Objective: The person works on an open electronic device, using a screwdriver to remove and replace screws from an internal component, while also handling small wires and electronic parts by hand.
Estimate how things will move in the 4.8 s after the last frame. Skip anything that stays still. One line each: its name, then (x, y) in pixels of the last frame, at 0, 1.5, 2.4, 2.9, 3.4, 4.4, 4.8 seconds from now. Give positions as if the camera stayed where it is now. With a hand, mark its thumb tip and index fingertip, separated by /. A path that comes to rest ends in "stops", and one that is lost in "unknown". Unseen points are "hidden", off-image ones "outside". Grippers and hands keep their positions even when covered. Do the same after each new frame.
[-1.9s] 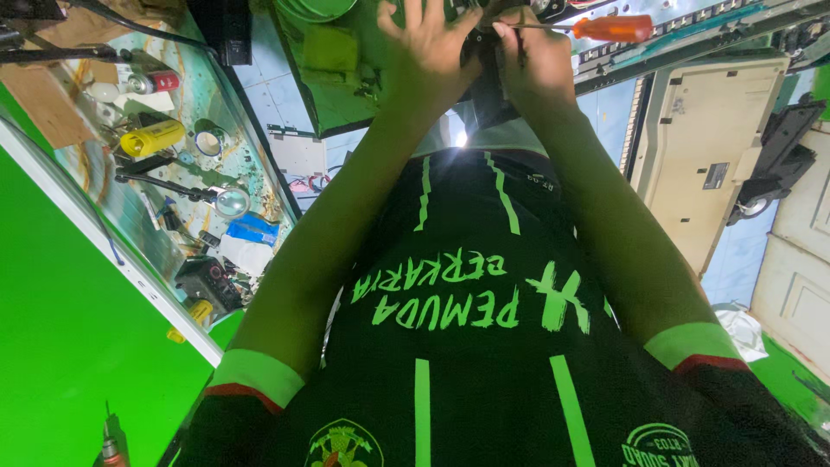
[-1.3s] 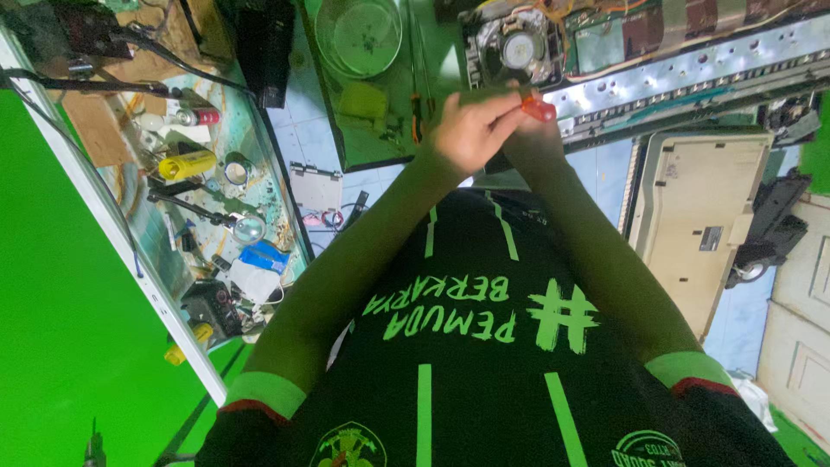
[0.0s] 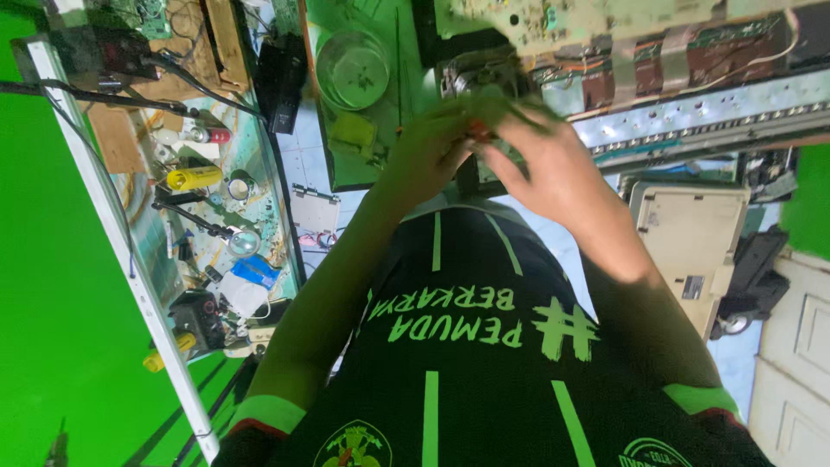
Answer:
orange-handled screwdriver: (477, 130) hidden hidden hidden (492, 89) (500, 102) (489, 96)
left hand: (477, 137)/(482, 127) (492, 118)/(494, 97) (488, 123)/(490, 100) (489, 115)/(485, 87) (491, 112)/(484, 83) (493, 116)/(500, 100) (490, 117)/(486, 102)
right hand: (491, 148)/(496, 141) (487, 113)/(478, 94) (495, 114)/(487, 91) (499, 102)/(492, 84) (494, 97)/(490, 79) (491, 113)/(483, 83) (477, 102)/(481, 92)

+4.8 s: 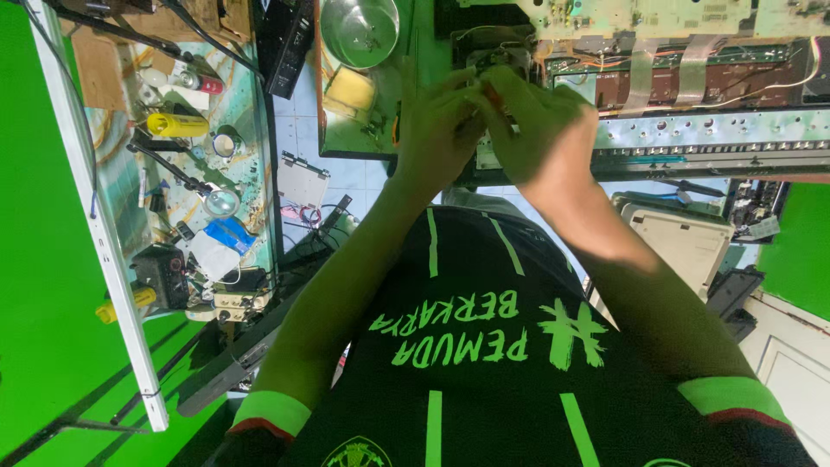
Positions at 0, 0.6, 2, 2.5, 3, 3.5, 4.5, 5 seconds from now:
orange-handled screwdriver: (490, 92) (485, 87) (488, 92) (420, 67) (456, 147) (427, 138) (481, 168) (478, 168)
left hand: (489, 115)/(487, 99) (482, 108)/(483, 77) (487, 117)/(490, 94) (445, 96)/(444, 86) (450, 157)/(449, 150) (436, 145)/(440, 147) (477, 177)/(482, 164) (475, 179)/(476, 163)
right hand: (477, 96)/(482, 86) (480, 96)/(487, 77) (490, 103)/(483, 83) (507, 116)/(512, 91) (475, 159)/(484, 134) (483, 171)/(491, 154) (569, 177)/(568, 169) (546, 179)/(547, 170)

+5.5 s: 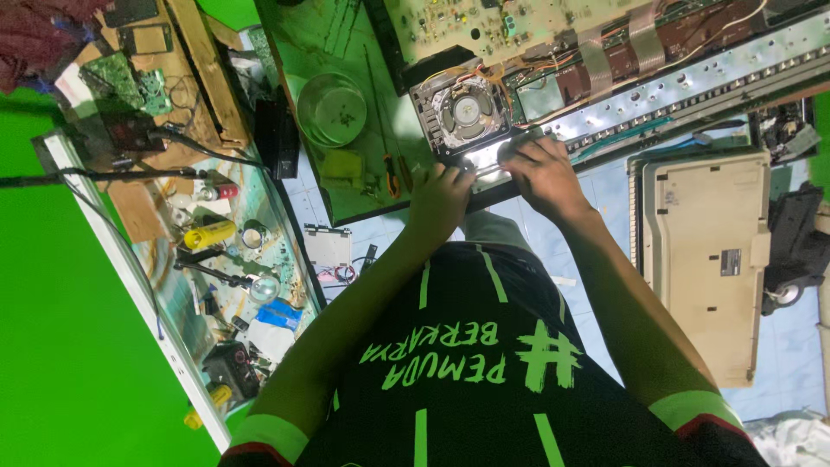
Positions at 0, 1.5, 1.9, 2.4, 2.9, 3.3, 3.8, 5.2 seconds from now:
left hand: (470, 188)/(471, 175) (475, 203)/(464, 208) (557, 214)/(553, 204) (748, 197)/(744, 182) outside/(817, 98) outside (747, 24)/(737, 13) (779, 19)/(767, 20)
right hand: (514, 173)/(505, 167) (507, 188)/(509, 184) (614, 220)/(620, 208) (799, 223)/(806, 211) outside outside (746, 14)/(746, 3) (788, 3)/outside

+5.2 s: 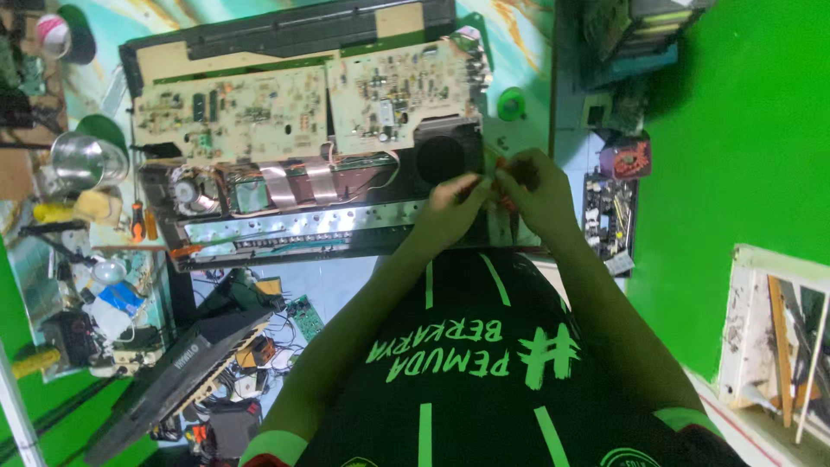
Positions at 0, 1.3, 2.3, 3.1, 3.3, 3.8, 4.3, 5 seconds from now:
left hand: (488, 188)/(490, 183) (234, 316)/(248, 311) (200, 235)/(225, 234) (243, 225)/(225, 183) (247, 229)/(232, 187) (247, 227)/(236, 192) (244, 226)/(234, 197) (240, 224)/(228, 190)
right hand: (501, 175)/(508, 167) (240, 322)/(233, 314) (203, 234)/(204, 227) (230, 179)/(229, 172) (239, 183)/(239, 176) (240, 186)/(239, 182) (243, 194)/(242, 190) (235, 194)/(231, 187)

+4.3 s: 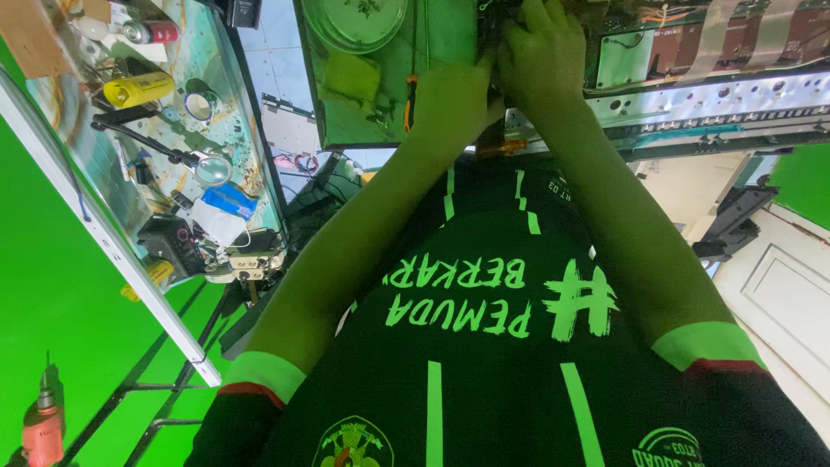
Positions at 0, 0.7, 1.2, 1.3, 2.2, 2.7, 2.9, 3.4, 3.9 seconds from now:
orange-handled screwdriver: (512, 145) (512, 145) (512, 145) (512, 145) (512, 145) (500, 147) (512, 108) (696, 155) (718, 165)
left hand: (513, 97)/(494, 51) (513, 95)/(496, 37) (501, 88)/(505, 65) (505, 100)/(510, 81) (551, 114)/(557, 104) (545, 113)/(551, 95) (545, 135)/(542, 121) (526, 141)/(537, 121) (526, 102)/(529, 83)
right hand: (509, 44)/(512, 38) (510, 44)/(508, 33) (521, 80)/(523, 77) (532, 93)/(535, 89) (585, 105)/(581, 93) (580, 93)/(577, 76) (582, 112)/(570, 90) (569, 139)/(573, 129) (557, 109)/(551, 92)

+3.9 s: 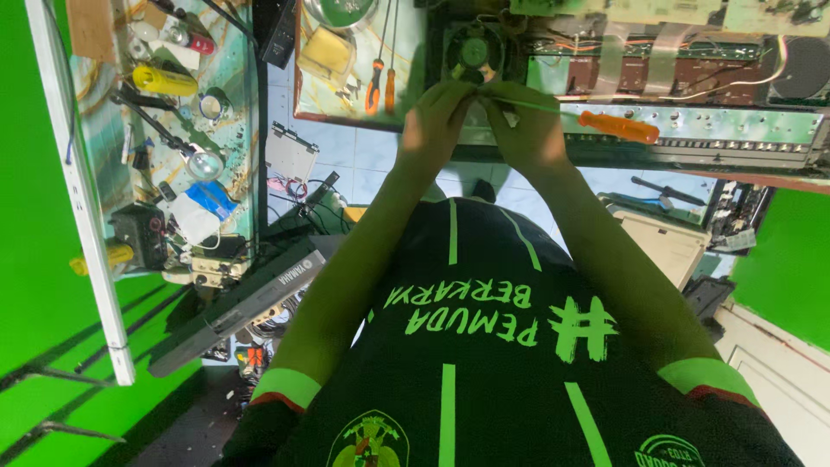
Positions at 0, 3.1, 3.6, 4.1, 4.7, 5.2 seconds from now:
orange-handled screwdriver: (590, 121) hidden (475, 41) (463, 32) (429, 4) outside

